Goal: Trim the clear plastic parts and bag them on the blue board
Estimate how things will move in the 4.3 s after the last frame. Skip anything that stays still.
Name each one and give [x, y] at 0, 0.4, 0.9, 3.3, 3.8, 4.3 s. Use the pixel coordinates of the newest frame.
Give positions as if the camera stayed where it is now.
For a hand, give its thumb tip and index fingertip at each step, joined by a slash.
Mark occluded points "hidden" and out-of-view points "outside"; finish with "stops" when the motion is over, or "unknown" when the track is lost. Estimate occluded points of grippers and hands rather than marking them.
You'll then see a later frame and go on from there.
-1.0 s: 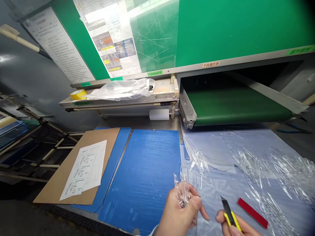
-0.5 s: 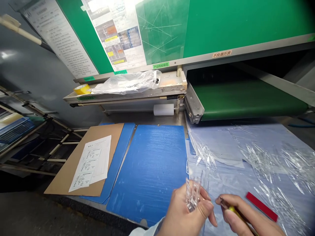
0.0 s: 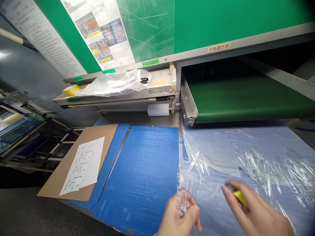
yellow and black utility knife: [239, 196] [209, 158] [225, 154] [217, 181] hidden hidden
bunch of clear plastic parts: [184, 201] [182, 190] [177, 178] [191, 174] [190, 175] [187, 183]
left hand: [200, 202]/[195, 210] [193, 188]/[186, 188] [190, 175]/[185, 180] [207, 171]/[203, 177] [204, 171]/[202, 180] [200, 179]/[198, 190]
right hand: [219, 191]/[220, 186] [191, 151]/[197, 151] [197, 155]/[198, 157] [207, 180]/[207, 187] unknown

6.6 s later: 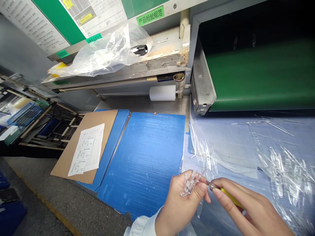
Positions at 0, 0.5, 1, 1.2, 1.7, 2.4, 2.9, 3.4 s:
yellow and black utility knife: [229, 196] [229, 195] [275, 156] [225, 150] [216, 144] [212, 173] [222, 193] [223, 194]
bunch of clear plastic parts: [191, 184] [193, 187] [187, 190] [184, 180] [181, 178] [183, 177] [185, 180] [185, 183]
left hand: [208, 182]/[208, 189] [208, 183]/[206, 195] [206, 191]/[206, 200] [198, 180]/[196, 188] [196, 176]/[191, 179] [201, 181]/[195, 185] [203, 186]/[198, 189] [204, 190]/[198, 192]
right hand: [212, 193]/[209, 197] [212, 194]/[211, 199] [252, 152]/[250, 154] [212, 146]/[218, 149] [204, 143]/[208, 144] [195, 169]/[203, 176] [204, 191]/[205, 207] [205, 194]/[205, 210]

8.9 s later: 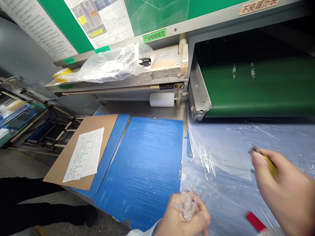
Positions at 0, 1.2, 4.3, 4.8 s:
bunch of clear plastic parts: [188, 205] [188, 177] [187, 193] [184, 191]
left hand: [212, 209]/[204, 214] [207, 177]/[203, 181] [203, 192]/[200, 206] [200, 191]/[205, 206]

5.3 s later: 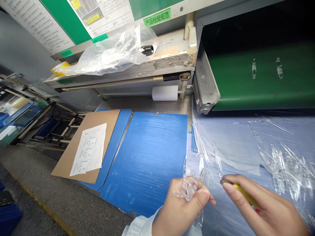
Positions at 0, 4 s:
yellow and black utility knife: [243, 194] [301, 167]
bunch of clear plastic parts: [189, 187] [195, 176]
left hand: [210, 189]/[214, 204] [209, 186]/[217, 197]
right hand: [219, 187]/[217, 184] [257, 170]/[265, 180]

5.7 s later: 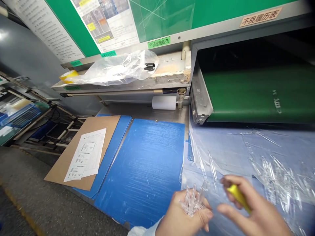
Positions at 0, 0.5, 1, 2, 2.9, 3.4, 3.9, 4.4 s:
yellow and black utility knife: [237, 195] [227, 199] [216, 203] [213, 158] [222, 202] [246, 191] [269, 180] [215, 153]
bunch of clear plastic parts: [192, 201] [182, 189] [186, 193] [179, 191] [182, 190] [183, 194] [183, 202] [179, 195]
left hand: [217, 215]/[209, 213] [202, 193]/[198, 193] [205, 196]/[199, 198] [192, 188]/[187, 184] [202, 198]/[198, 197] [202, 198]/[199, 203] [205, 210]/[201, 211] [188, 185]/[187, 190]

